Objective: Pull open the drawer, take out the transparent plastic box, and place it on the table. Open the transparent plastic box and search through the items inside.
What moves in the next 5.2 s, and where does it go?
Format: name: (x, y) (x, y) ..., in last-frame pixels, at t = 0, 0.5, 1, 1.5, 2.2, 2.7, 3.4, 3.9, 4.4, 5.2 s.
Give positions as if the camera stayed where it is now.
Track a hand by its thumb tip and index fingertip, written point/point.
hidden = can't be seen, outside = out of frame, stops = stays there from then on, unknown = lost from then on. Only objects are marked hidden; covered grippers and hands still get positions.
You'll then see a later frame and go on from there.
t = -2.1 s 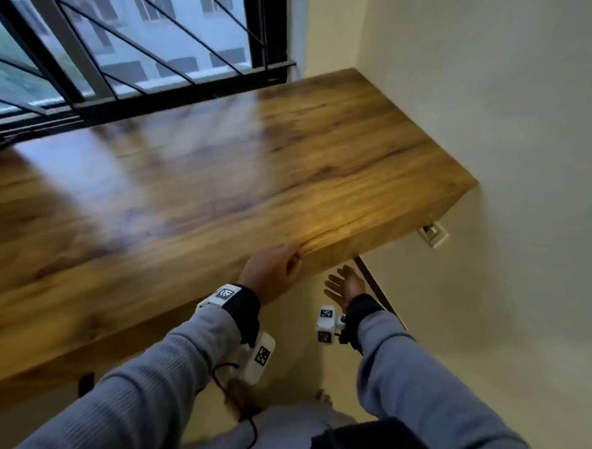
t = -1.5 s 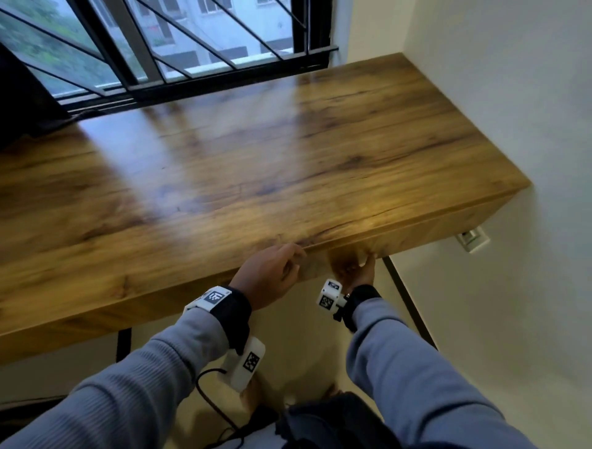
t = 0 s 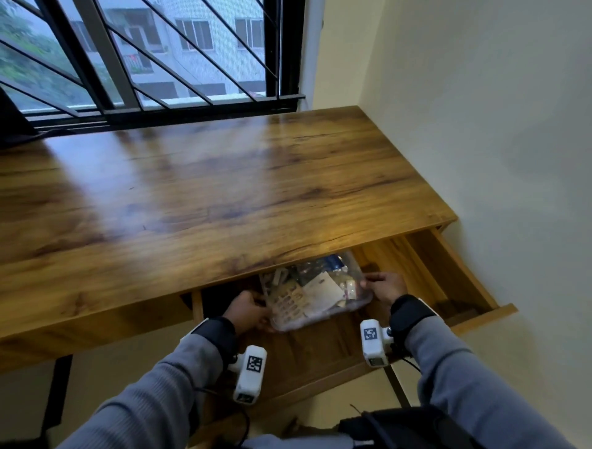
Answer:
wooden desk drawer: (342, 324) (342, 324) (342, 324) (342, 324) (342, 324) (342, 324) (342, 324) (319, 295) (341, 289) (242, 215)
transparent plastic box with hinged lid: (314, 292) (348, 300) (303, 207) (239, 178) (159, 173) stops
left hand: (276, 312)/(266, 301) (302, 334)/(297, 309) (260, 231)/(250, 220) (189, 190)/(184, 186) (105, 179)/(97, 179) (114, 193)/(98, 194) (206, 251)/(206, 247) (340, 394)/(330, 378) (330, 351)/(320, 333) (249, 275)/(240, 267)
right hand: (361, 286)/(362, 278) (407, 298)/(406, 287) (358, 198)/(357, 194) (289, 173)/(289, 169) (212, 170)/(214, 167) (219, 197)/(219, 194) (253, 223)/(245, 213) (368, 375)/(370, 356) (357, 339)/(365, 336) (311, 262)/(313, 263)

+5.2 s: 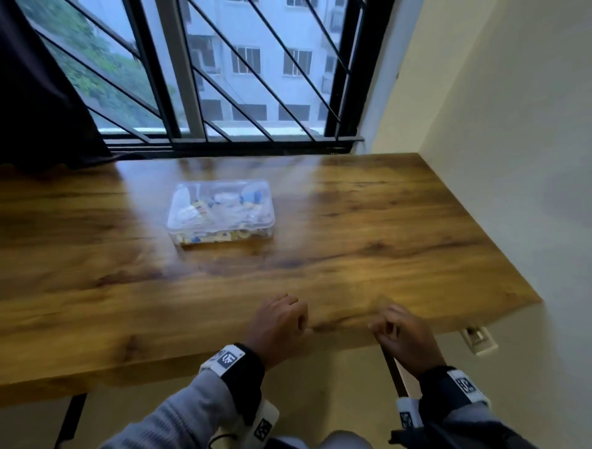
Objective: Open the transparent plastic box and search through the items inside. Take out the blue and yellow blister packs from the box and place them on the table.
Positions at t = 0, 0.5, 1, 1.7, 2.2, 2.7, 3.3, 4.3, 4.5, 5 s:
left hand: (304, 341)/(298, 332) (201, 239)/(195, 229) (195, 234)/(188, 195) (192, 237)/(167, 185) (187, 219)/(170, 182) (193, 228)/(174, 181) (173, 210)/(167, 184) (170, 211)/(169, 189) stops
right hand: (371, 332)/(375, 335) (258, 243)/(254, 221) (264, 253)/(258, 223) (175, 226)/(182, 220) (182, 231)/(191, 229) (231, 232)/(220, 213) (225, 112)/(221, 114) (220, 186)/(219, 181) (228, 210)/(229, 203) (187, 216)/(199, 213)

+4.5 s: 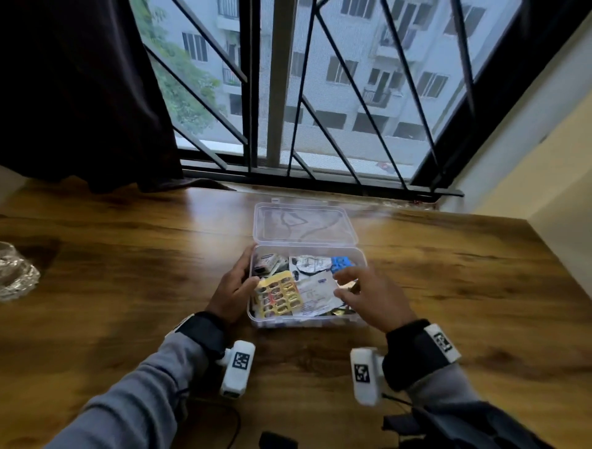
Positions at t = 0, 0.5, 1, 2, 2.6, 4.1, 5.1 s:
opened yellow-gold blister pack: (278, 294) (277, 296) (330, 262) hidden hidden (300, 282) (300, 282)
white bandage packet: (318, 293) (318, 293) (318, 293) (318, 293) (304, 298) (328, 286) (328, 286)
right hand: (333, 291)/(332, 278) (281, 289)/(293, 283) (338, 282)/(348, 291) (311, 279)/(314, 273) (292, 293)/(295, 275) (363, 284)/(353, 277) (275, 294)/(278, 280)

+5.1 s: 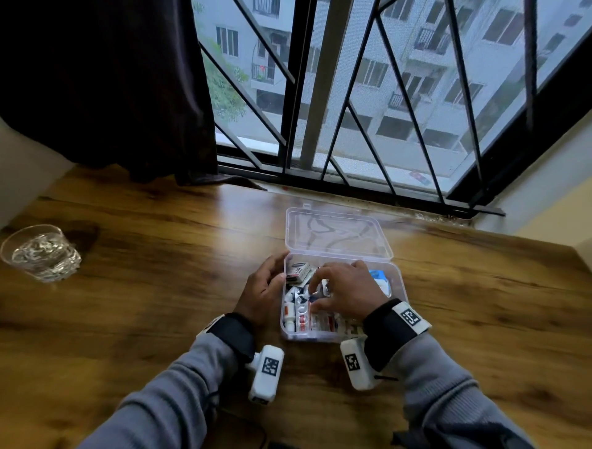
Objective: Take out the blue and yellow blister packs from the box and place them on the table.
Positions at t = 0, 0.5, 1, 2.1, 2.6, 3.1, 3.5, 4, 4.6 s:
large blue blister pack: (319, 310) (322, 287) (357, 291) (431, 318) (423, 330) stops
opened yellow-gold blister pack: (341, 297) (341, 297) (341, 297) (341, 297) (341, 297) (341, 297) (316, 291) hidden hidden
white bandage packet: (368, 303) (368, 303) (368, 303) (368, 303) (368, 303) (354, 301) (336, 306) (322, 313) (322, 313)
small blue and silver blister pack: (378, 277) (378, 277) (378, 277) (378, 277) (378, 277) (378, 277) (378, 277) (378, 277) (367, 289)
right hand: (307, 303)/(310, 288) (332, 285)/(329, 277) (354, 305)/(367, 320) (416, 337)/(421, 340) (416, 314)/(420, 314) (363, 306)/(369, 292) (348, 299)/(352, 288) (366, 273)/(355, 264) (373, 294)/(374, 282)

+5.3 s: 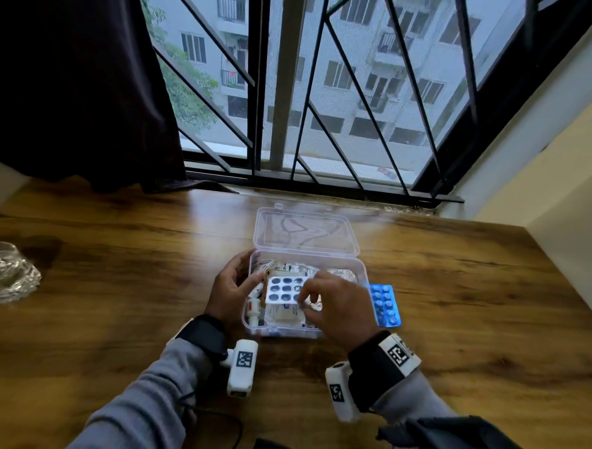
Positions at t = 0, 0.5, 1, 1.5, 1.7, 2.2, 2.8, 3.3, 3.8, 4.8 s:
yellow blister pack with red print: hidden (331, 302) (331, 302) (331, 302) (331, 302) (332, 301) (360, 289) (403, 294) (397, 306) (394, 299)
small blue and silver blister pack: (287, 290) (276, 309) stops
silver blister strip: (327, 310) (327, 310) (349, 277) (303, 275) (288, 287) (306, 305) stops
left hand: (264, 271)/(256, 249) (263, 275)/(256, 251) (264, 275)/(258, 250) (261, 270)/(260, 251) (261, 269)/(258, 251) (262, 272)/(258, 250) (262, 272)/(258, 250) (260, 273)/(257, 251) (262, 271)/(257, 252) (296, 290)/(265, 257)
right hand: (299, 307)/(301, 301) (331, 318)/(340, 297) (364, 288)/(371, 294) (323, 276)/(326, 271) (302, 282)/(308, 282) (340, 300)/(345, 283) (361, 304)/(374, 320) (411, 293)/(414, 291) (404, 310)/(408, 313) (361, 241)/(359, 231)

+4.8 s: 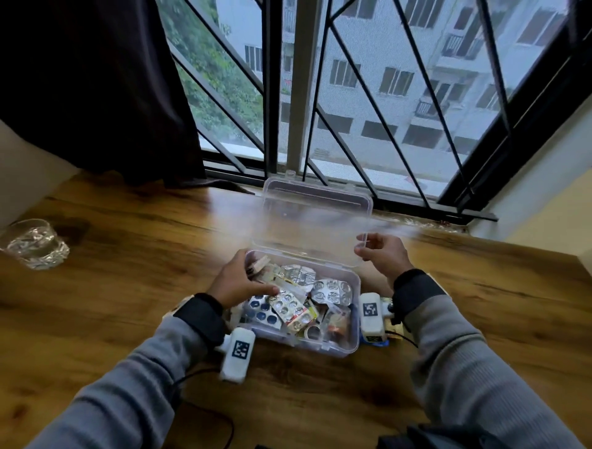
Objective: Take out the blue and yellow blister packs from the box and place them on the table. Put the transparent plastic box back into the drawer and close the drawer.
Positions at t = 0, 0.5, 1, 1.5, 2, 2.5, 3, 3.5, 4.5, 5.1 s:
transparent plastic box with hinged lid: (301, 300) (295, 302) (296, 299) (299, 299) (303, 300) (301, 301) (292, 307) (285, 318) (279, 316) (279, 316)
left hand: (279, 292)/(258, 256) (216, 265)/(228, 261) (255, 337)/(256, 276) (254, 339)/(257, 282) (255, 340)/(256, 281) (240, 302)/(243, 267) (230, 317)/(233, 283) (227, 350)/(209, 318) outside outside
right hand: (358, 251)/(359, 241) (361, 280)/(358, 271) (325, 352)/(319, 315) (320, 360)/(314, 312) (324, 354)/(313, 309) (302, 354)/(313, 310) (306, 350)/(310, 322) (339, 386)/(349, 339) outside outside

